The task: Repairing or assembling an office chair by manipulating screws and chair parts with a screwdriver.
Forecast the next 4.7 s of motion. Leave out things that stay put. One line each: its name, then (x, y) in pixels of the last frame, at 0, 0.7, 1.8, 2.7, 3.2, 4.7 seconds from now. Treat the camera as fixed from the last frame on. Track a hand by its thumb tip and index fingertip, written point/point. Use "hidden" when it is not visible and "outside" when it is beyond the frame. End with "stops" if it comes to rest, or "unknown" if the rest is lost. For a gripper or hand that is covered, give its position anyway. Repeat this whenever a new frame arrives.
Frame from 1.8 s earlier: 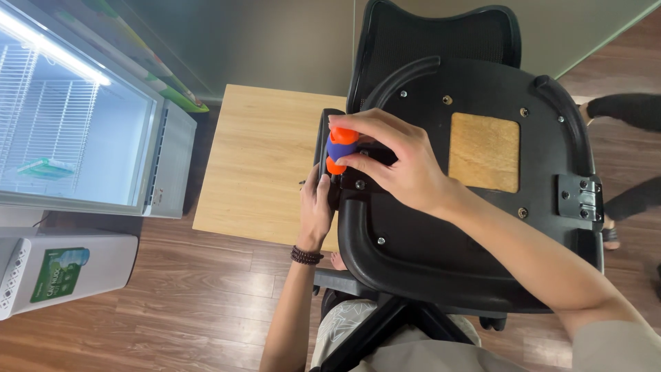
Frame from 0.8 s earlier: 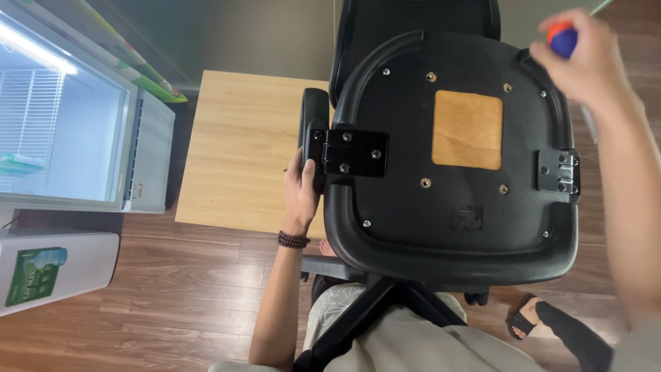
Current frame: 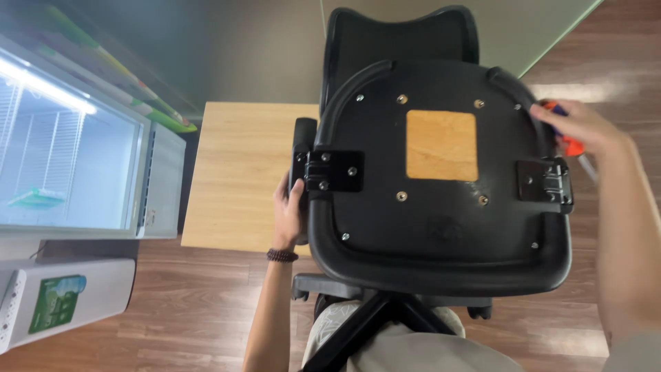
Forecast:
orange and blue screwdriver: (567, 136) (541, 159) (648, 95) (621, 100) (572, 141) (512, 171)
black chair seat with backrest and armrests: (439, 167) (421, 182) (439, 105) (419, 116) (410, 133) (389, 152)
left hand: (301, 180)/(301, 165) (285, 186)/(294, 176) (265, 85)/(258, 64) (227, 101)/(248, 79) (250, 121)/(263, 110) (254, 134)/(282, 126)
right hand: (528, 112)/(535, 117) (508, 136)/(511, 145) (574, 71)/(586, 72) (587, 95)/(598, 89) (531, 151)/(549, 112) (490, 187)/(493, 149)

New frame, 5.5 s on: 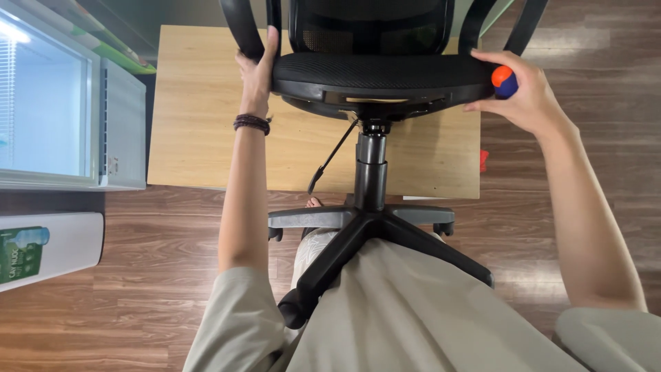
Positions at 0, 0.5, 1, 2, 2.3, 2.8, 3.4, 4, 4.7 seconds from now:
orange and blue screwdriver: (504, 83) (504, 83) (406, 69) (390, 69) (386, 71) (386, 76) (385, 67) (385, 74) (382, 78)
black chair seat with backrest and armrests: (377, 74) (385, 76) (365, 76) (330, 56) (337, 53) (351, 52) (345, 51) (340, 60) (338, 63)
small black screw: hidden hidden hidden hidden (253, 129) (235, 130) (309, 139) (331, 109) (336, 107)
left hand: (275, 36)/(241, 48) (325, 72)/(332, 57) (311, 69)/(330, 54) (265, 132)/(249, 125) (264, 130)/(254, 130) (238, 123)/(239, 127) (304, 140)/(316, 130) (327, 108)/(339, 109) (332, 99)/(333, 105)
right hand: (465, 113)/(473, 56) (465, 113)/(475, 59) (389, 108)/(380, 47) (372, 97)/(363, 44) (366, 99)/(359, 44) (366, 101)/(362, 45) (364, 97)/(361, 40) (370, 103)/(360, 46) (371, 105)/(358, 49)

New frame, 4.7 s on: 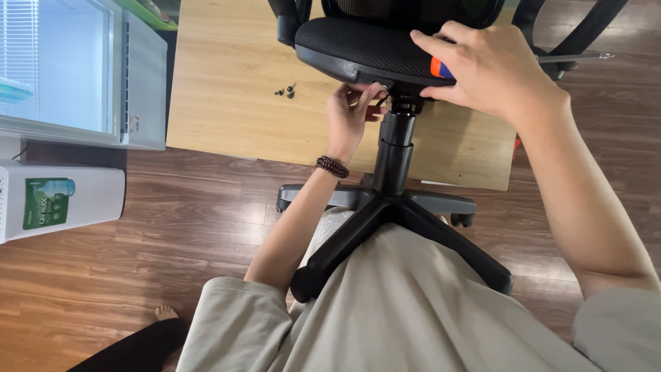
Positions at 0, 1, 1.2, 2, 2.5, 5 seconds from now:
orange and blue screwdriver: (442, 68) (448, 15) (472, 2) (409, 9) (467, 11) outside
black chair seat with backrest and armrests: (393, 48) (408, 50) (412, 36) (403, 35) (391, 25) (440, 15)
left hand: (375, 84)/(375, 90) (377, 89)/(373, 83) (378, 91)/(376, 81) (381, 98)/(385, 101) (406, 74)/(395, 75) (460, 85)/(455, 69)
right hand: (424, 99)/(418, 33) (417, 35)/(437, 31) (441, 30)/(446, 12) (387, 46)/(382, 10) (443, 64)/outside (497, 45)/outside

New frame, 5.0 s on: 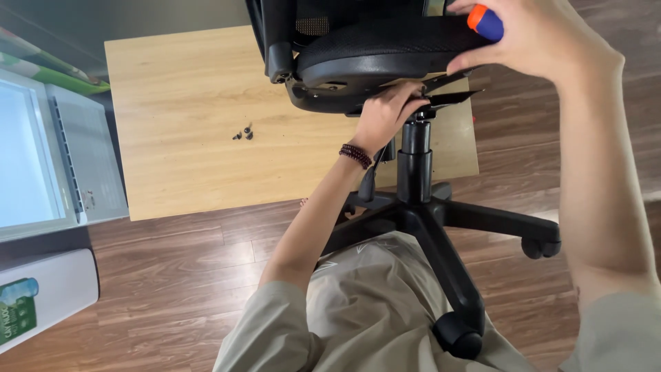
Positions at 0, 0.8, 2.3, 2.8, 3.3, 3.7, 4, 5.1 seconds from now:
orange and blue screwdriver: (486, 23) (492, 42) (450, 111) (469, 125) (446, 133) (442, 136) (438, 139) (413, 135)
black chair seat with backrest and armrests: (393, 52) (405, 58) (423, 50) (425, 51) (426, 53) (416, 35) (426, 38) (405, 55)
left hand: (424, 102)/(415, 88) (391, 109)/(370, 96) (377, 79)/(384, 14) (376, 79)/(382, 15) (381, 77)/(373, 21) (388, 40)/outside (409, 40)/outside (386, 70)/(371, 8)
right hand: (451, 69)/(465, 11) (448, 76)/(477, 27) (423, 104)/(438, 94) (434, 121)/(452, 120) (413, 138)/(433, 135) (411, 141)/(430, 141) (407, 142)/(425, 143) (387, 143)/(397, 140)

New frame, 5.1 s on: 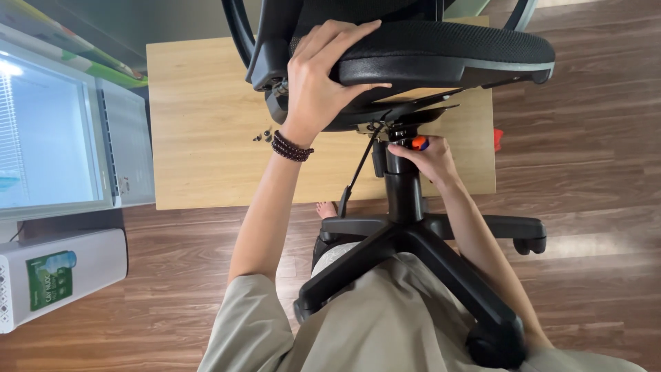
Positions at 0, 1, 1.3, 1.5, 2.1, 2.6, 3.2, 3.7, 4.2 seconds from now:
orange and blue screwdriver: (419, 144) (431, 146) (426, 142) (434, 141) (435, 140) (428, 165) (428, 160) (427, 166) (431, 163)
black chair seat with backrest and armrests: (413, 64) (413, 54) (427, 58) (441, 62) (410, 54) (415, 4) (440, 18) (439, 25) (439, 25)
black wheeled chair base with gas lift: (406, 227) (406, 221) (400, 217) (401, 220) (394, 215) (390, 221) (390, 211) (389, 220) (388, 220)
left hand: (386, 82)/(372, 22) (370, 84)/(356, 29) (366, 86)/(354, 40) (364, 92)/(355, 47) (234, 181)/(238, 168) outside outside (279, 25)/(261, 9) (271, 187)/(261, 175)
right hand: (392, 150)/(403, 147) (403, 156)/(416, 146) (397, 145)/(409, 147) (405, 146)/(418, 151) (407, 144)/(417, 140) (403, 170)/(418, 163) (399, 164)/(413, 163) (402, 174)/(415, 164) (404, 170)/(415, 159)

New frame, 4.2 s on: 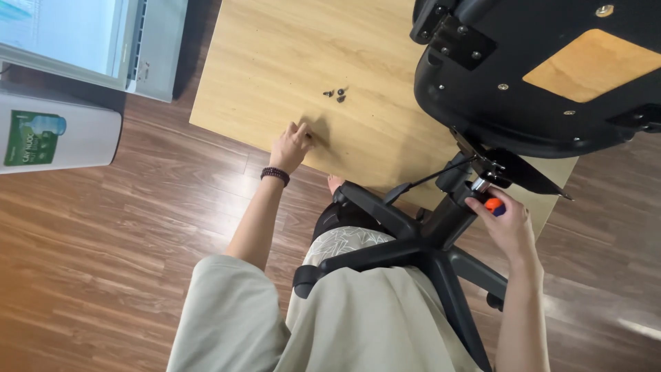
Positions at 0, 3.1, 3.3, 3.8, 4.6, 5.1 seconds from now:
orange and blue screwdriver: (496, 207) outside (660, 251) (483, 140) (453, 140) (483, 123)
black chair seat with backrest and armrests: (563, 67) (563, 67) (563, 67) (563, 67) (560, 78) (555, 82)
black wheeled chair base with gas lift: (432, 245) (480, 234) stops
small black screw: (309, 135) (393, 77) (393, 77) (393, 77) hidden hidden
left hand: (312, 145)/(308, 129) (384, 207)/(376, 204) (359, 175)/(359, 169) (436, 69)/(433, 10) (446, 54)/outside outside
right hand: (466, 201)/(478, 193) outside (583, 203)/(608, 176) (451, 136)/(475, 124) (425, 153)/(421, 146) (459, 131)/(473, 113)

